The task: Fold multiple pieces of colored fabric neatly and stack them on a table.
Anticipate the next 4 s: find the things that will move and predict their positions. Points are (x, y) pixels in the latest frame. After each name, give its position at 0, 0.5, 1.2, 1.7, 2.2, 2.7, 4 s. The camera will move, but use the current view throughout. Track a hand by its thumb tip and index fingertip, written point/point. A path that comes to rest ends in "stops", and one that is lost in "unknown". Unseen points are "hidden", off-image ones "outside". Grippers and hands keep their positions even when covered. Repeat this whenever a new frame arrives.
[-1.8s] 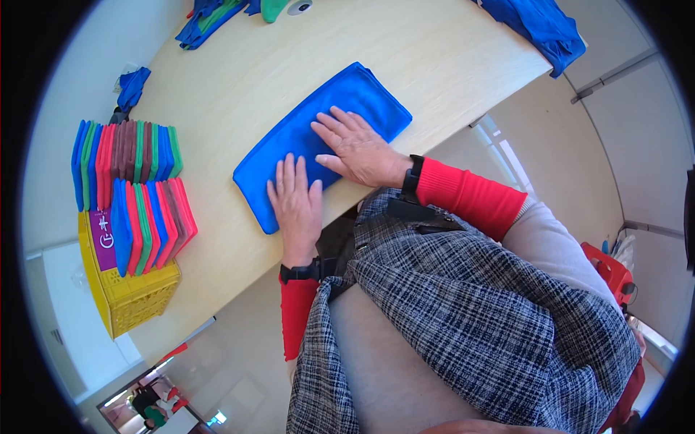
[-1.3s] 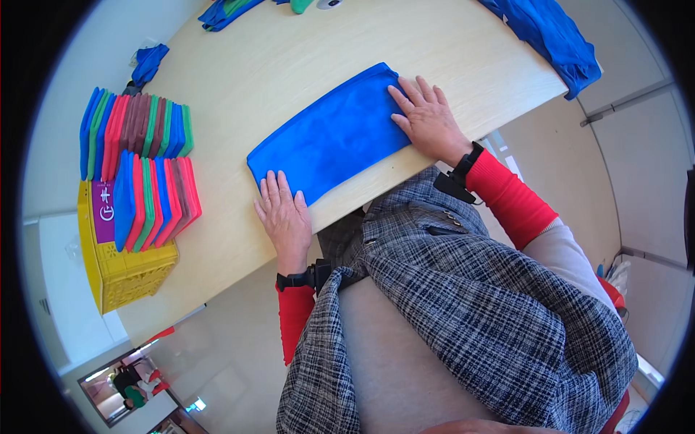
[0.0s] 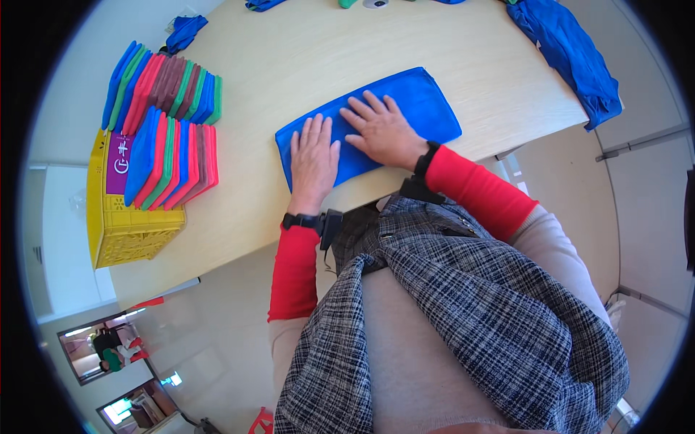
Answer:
blue cloth: (366, 128) (366, 128) (367, 130) (366, 130) (364, 129) (333, 135) (365, 121)
left hand: (330, 145)/(318, 121) (320, 149)/(299, 129) (292, 155)/(281, 164) (287, 151)/(285, 155) (283, 153)/(287, 147) (275, 121)/(250, 96) (356, 132)/(346, 111)
right hand: (352, 134)/(349, 106) (391, 102)/(393, 75) (358, 169)/(363, 118) (359, 176)/(361, 124) (357, 176)/(359, 124) (327, 191)/(321, 143) (381, 191)/(365, 171)

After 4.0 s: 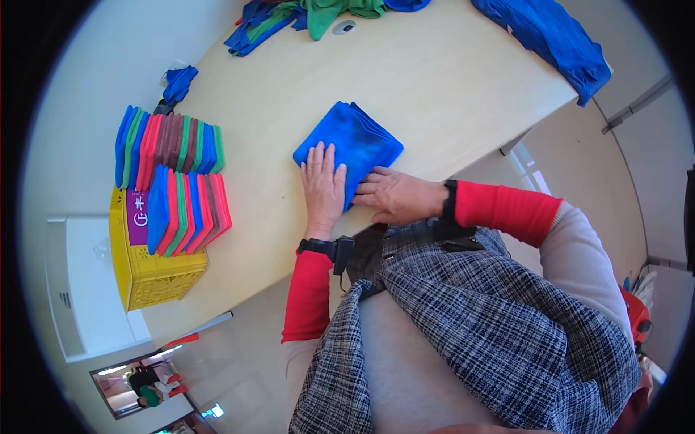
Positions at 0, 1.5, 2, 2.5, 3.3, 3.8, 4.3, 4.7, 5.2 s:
left hand: (341, 165)/(329, 147) (378, 184)/(352, 153) (374, 185)/(352, 155) (373, 188)/(353, 159) (302, 148)/(300, 138) (320, 160)/(302, 142) (356, 183)/(322, 159) (360, 188)/(326, 167) (353, 189)/(320, 167)
right hand: (374, 218)/(356, 201) (352, 111)/(338, 96) (354, 119)/(343, 97) (331, 164)/(324, 135) (337, 149)/(332, 123) (337, 149)/(332, 123) (341, 139)/(335, 114) (311, 195)/(301, 171) (335, 146)/(326, 123)

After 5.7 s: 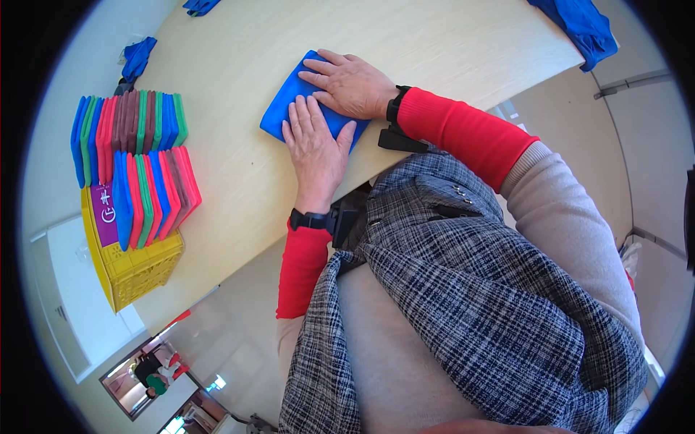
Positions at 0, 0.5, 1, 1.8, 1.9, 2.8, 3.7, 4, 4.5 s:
left hand: (351, 123)/(307, 98) (346, 141)/(308, 115) unknown
right hand: (312, 94)/(303, 71) (333, 74)/(321, 53) (292, 129)/(280, 103) (307, 92)/(300, 69) (308, 89)/(299, 67) (293, 124)/(288, 97) (334, 72)/(329, 49) (338, 70)/(323, 44) (325, 107)/(306, 87)

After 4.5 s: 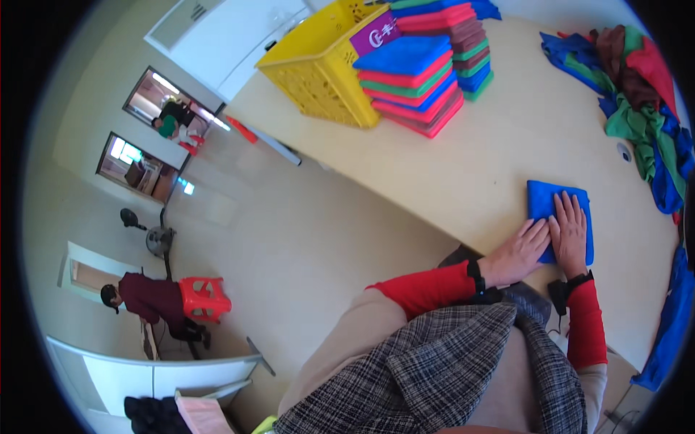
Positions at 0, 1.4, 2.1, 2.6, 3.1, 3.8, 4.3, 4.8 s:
left hand: (539, 265)/(549, 233) (545, 219)/(539, 183) (592, 345)/(588, 346) (597, 338)/(595, 340) (588, 328)/(588, 331) (596, 323)/(600, 328) (592, 317)/(599, 322) (582, 319)/(591, 327)
right hand: (553, 219)/(560, 196) (570, 209)/(579, 190) stops

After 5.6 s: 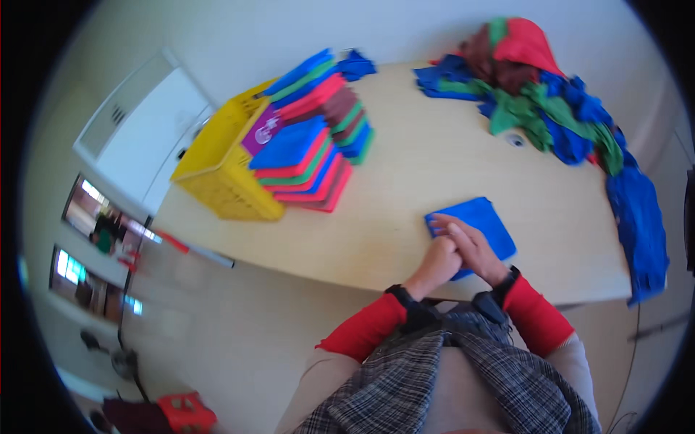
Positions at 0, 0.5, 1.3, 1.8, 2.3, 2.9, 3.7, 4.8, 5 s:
blue cloth: (471, 237) (463, 234) (456, 241) (464, 243) stops
left hand: (459, 240)/(466, 240) (464, 238)/(462, 230) (460, 255)/(452, 246) (470, 237)/(461, 212) (454, 233)/(444, 207) (480, 283)/(487, 258) (468, 305)/(488, 278) (459, 299)/(472, 273) (458, 286)/(468, 262)
right hand: (452, 226)/(437, 219) (474, 246)/(475, 230) (457, 227)/(457, 211) (464, 238)/(465, 215) (474, 229)/(483, 209) (463, 245)/(463, 221) (466, 227)/(463, 206) (466, 220)/(467, 201) (477, 220)/(482, 198)

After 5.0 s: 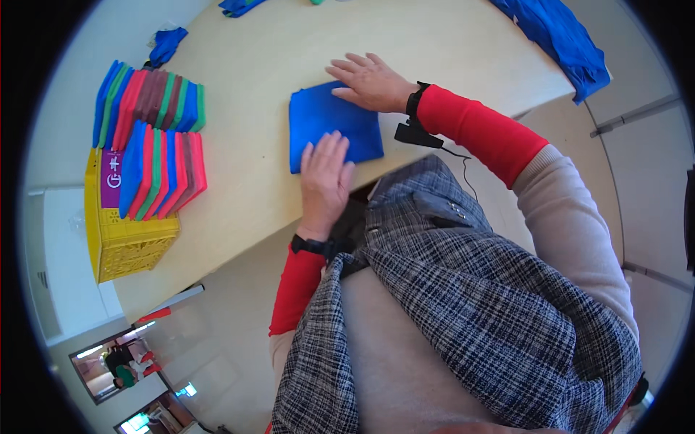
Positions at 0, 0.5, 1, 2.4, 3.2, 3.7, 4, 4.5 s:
left hand: (355, 172)/(348, 142) (359, 147)/(340, 119) (360, 160)/(342, 129) (339, 152)/(321, 124) (311, 147)/(290, 131) (307, 129)/(290, 115) (296, 109)/(282, 99) (295, 105)/(289, 104)
right hand: (336, 95)/(331, 70) (332, 122)/(325, 95) (351, 85)/(350, 62) (330, 134)/(318, 108) (345, 91)/(344, 69) (346, 93)/(348, 67) (356, 73)/(363, 53) (352, 75)/(345, 59)

